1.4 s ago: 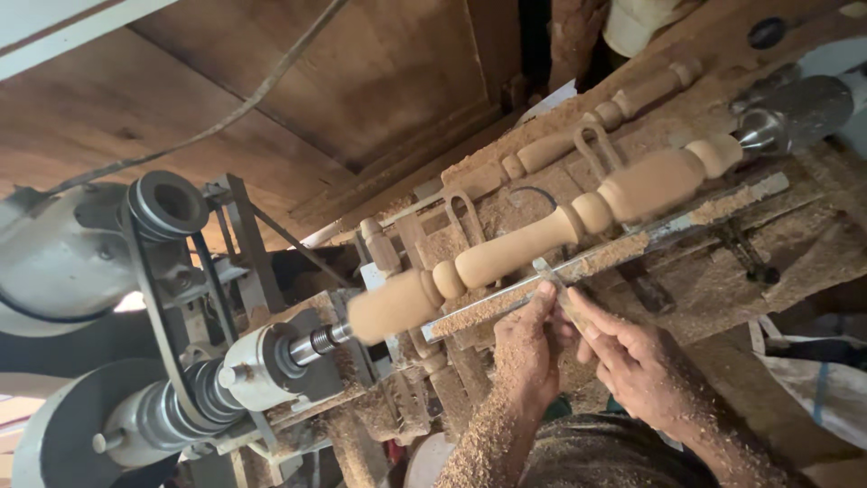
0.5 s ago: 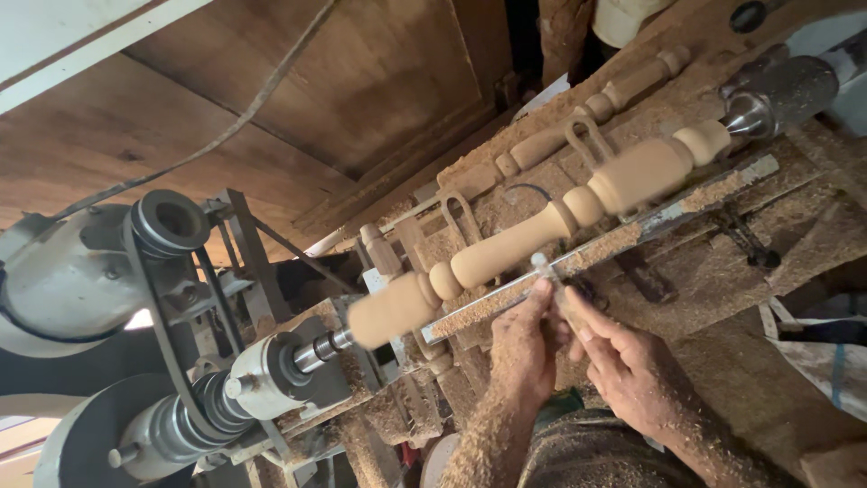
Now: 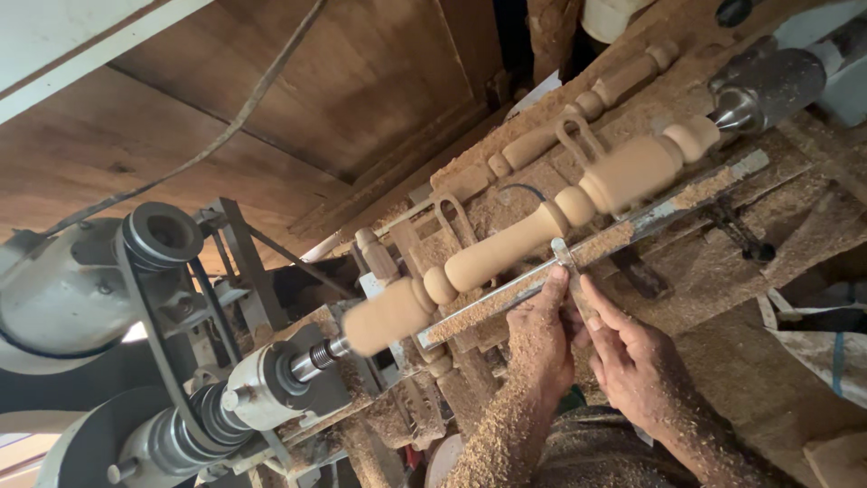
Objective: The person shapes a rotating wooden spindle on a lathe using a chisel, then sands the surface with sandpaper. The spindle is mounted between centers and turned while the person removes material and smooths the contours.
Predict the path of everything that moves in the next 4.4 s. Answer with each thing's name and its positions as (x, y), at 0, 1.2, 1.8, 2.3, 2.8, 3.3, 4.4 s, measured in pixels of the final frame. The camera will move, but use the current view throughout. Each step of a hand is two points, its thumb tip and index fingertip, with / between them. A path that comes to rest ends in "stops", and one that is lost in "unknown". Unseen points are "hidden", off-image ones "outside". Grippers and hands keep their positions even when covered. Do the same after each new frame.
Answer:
wood-handled chisel: (581, 290) (545, 310) (582, 294) (578, 287) (569, 289) (559, 296) (617, 343)
left hand: (556, 274)/(571, 289) (514, 299)/(534, 310) (561, 277)/(571, 289) (557, 271)/(575, 287) (545, 279)/(563, 289) (532, 284)/(548, 293) (511, 280)/(504, 268)
right hand: (587, 323)/(582, 280) (564, 342)/(541, 293) (590, 326)/(584, 281) (594, 317)/(580, 278) (587, 322)/(570, 276) (576, 326)/(558, 279) (631, 359)/(627, 351)

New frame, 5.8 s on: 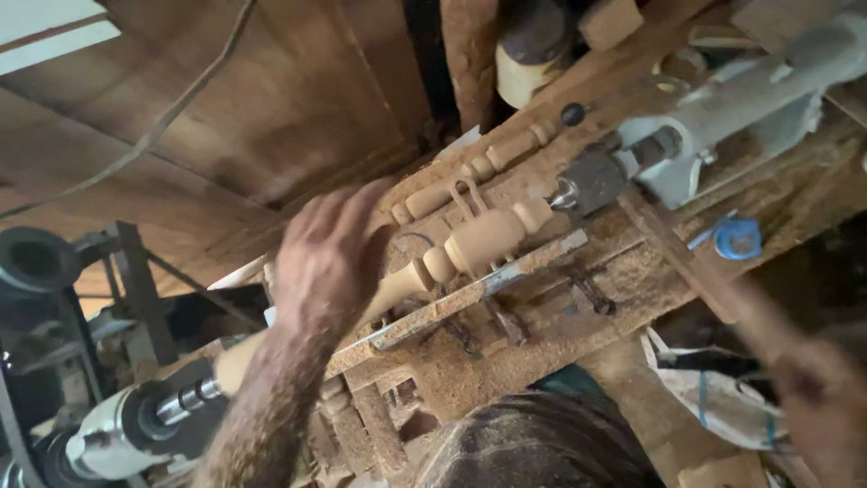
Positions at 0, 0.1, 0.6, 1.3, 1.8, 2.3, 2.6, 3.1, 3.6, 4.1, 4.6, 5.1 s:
sandpaper strip: (759, 319) (798, 224) (556, 171) (549, 149) (519, 160) (520, 159) (526, 151) (506, 163) (505, 179) (514, 180) (521, 184) (542, 170)
left hand: (395, 226)/(382, 179) (474, 189)/(481, 136) (533, 149)/(528, 138) (524, 132)/(522, 130) (497, 147)/(492, 144) (502, 148)/(497, 132) (504, 137)/(498, 121) (403, 189)/(420, 114) (409, 212)/(429, 165) (418, 219)/(431, 168) (481, 180)/(493, 169) (530, 139)/(524, 136)
right hand: (773, 348)/(789, 344) (775, 297)/(797, 285) (558, 186)/(579, 193) (549, 153)/(568, 159) (524, 184)/(547, 188) (522, 178)/(548, 184) (529, 171)/(552, 172) (527, 209)/(524, 176) (526, 208)/(519, 172) (535, 211)/(529, 180) (536, 206)/(536, 182) (541, 184)/(564, 189)

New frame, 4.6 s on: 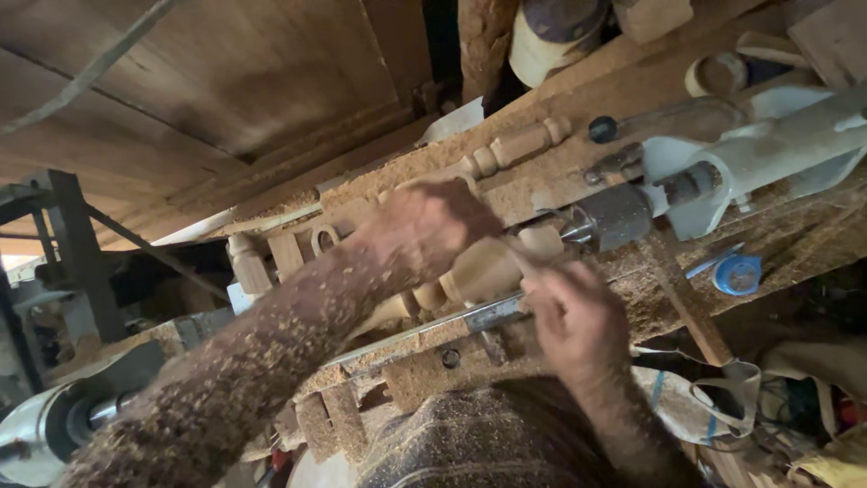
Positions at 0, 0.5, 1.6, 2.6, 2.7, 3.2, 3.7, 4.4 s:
sandpaper strip: (518, 255) (544, 240) (517, 277) (551, 218) (555, 222) (537, 232) (566, 232) (548, 245)
left hand: (471, 242)/(487, 233) (535, 200)/(529, 193) (479, 245)/(497, 244) (536, 206)/(529, 194) (538, 218)/(530, 199) (515, 225)/(506, 206) (542, 223)/(540, 207) (528, 234)/(527, 215)
right hand: (532, 282)/(535, 254) (540, 256)/(566, 266) (535, 304)/(537, 272) (552, 244)/(571, 256) (555, 246)/(572, 259) (542, 249)/(557, 260) (564, 254)/(580, 248) (550, 260)/(572, 270)

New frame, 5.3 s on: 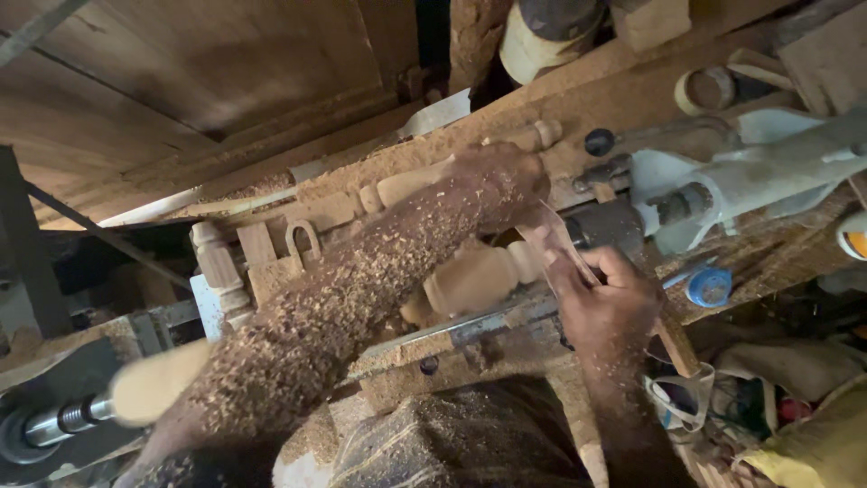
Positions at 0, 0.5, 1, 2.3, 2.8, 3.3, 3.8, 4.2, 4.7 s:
sandpaper strip: (555, 240) (545, 270) (514, 288) (526, 271) (560, 259) (532, 266) (521, 280) (547, 249) (519, 273)
left hand: (534, 222)/(526, 214) (520, 262)/(511, 235) (506, 235)/(505, 245) (492, 233)/(513, 217) (534, 244)/(528, 222) (500, 259)/(485, 233) (502, 263)/(491, 231) (526, 244)/(511, 217) (510, 258)/(508, 231)
right hand: (554, 254)/(569, 265) (549, 290)/(572, 294) (526, 321)/(534, 292) (524, 285)/(548, 306) (552, 276)/(569, 283) (535, 294)/(549, 298) (519, 300)/(546, 315) (544, 269)/(565, 285) (516, 292)/(545, 312)

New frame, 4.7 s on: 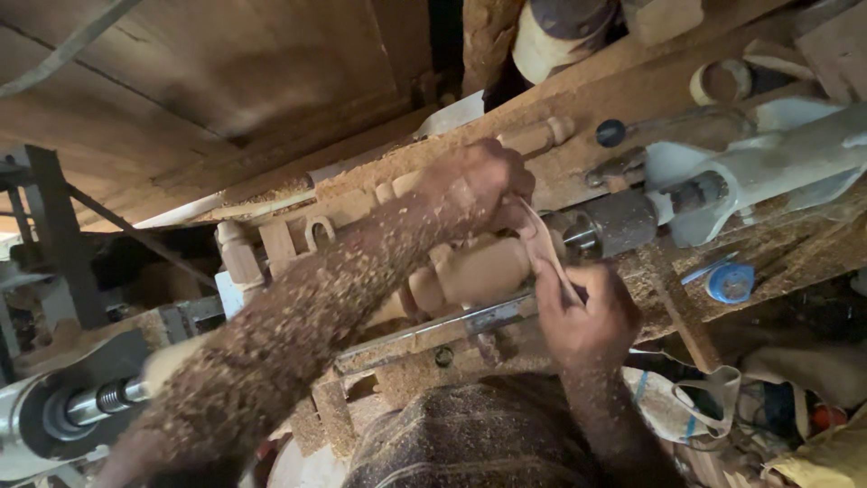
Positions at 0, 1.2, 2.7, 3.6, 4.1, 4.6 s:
sandpaper strip: (540, 245) (558, 240) (394, 313) (373, 327) (386, 290) (426, 309)
left hand: (532, 230)/(529, 204) (530, 213)/(529, 205) (378, 274)/(398, 268) (351, 310)/(372, 288) (380, 249)/(401, 238) (403, 245)/(404, 240)
right hand: (538, 265)/(566, 284) (562, 256)/(585, 268) (414, 354)/(405, 322) (402, 368)/(387, 344) (402, 326)/(393, 299) (425, 335)/(450, 354)

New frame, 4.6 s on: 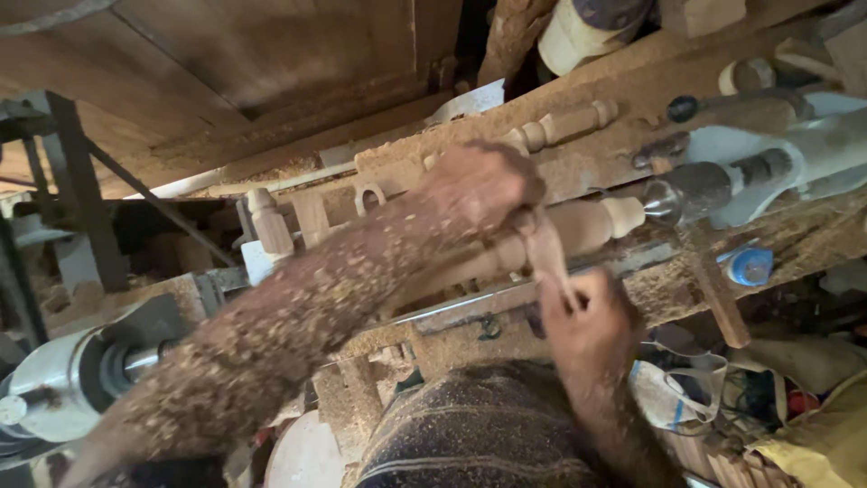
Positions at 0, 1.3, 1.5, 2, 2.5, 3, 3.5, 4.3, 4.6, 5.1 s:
sandpaper strip: (545, 249) (520, 428) (504, 437) (521, 307) (485, 252) (451, 276) (477, 297) (494, 274) (508, 259) (489, 272)
left hand: (520, 189)/(520, 184) (394, 373)/(420, 356) (441, 434)/(482, 405) (443, 267)/(472, 247) (430, 182)/(438, 189) (373, 240)/(375, 246) (439, 271)/(462, 263) (471, 231)/(475, 228) (487, 203)/(487, 205) (460, 256)/(478, 245)
right hand: (544, 274)/(572, 291) outside/(632, 483) outside/(553, 473) (529, 320)/(533, 297) (510, 287)/(510, 258) (476, 309)/(464, 277) (487, 323)/(488, 289) (493, 291)/(523, 294) (500, 284)/(531, 299) (513, 315)/(503, 273)

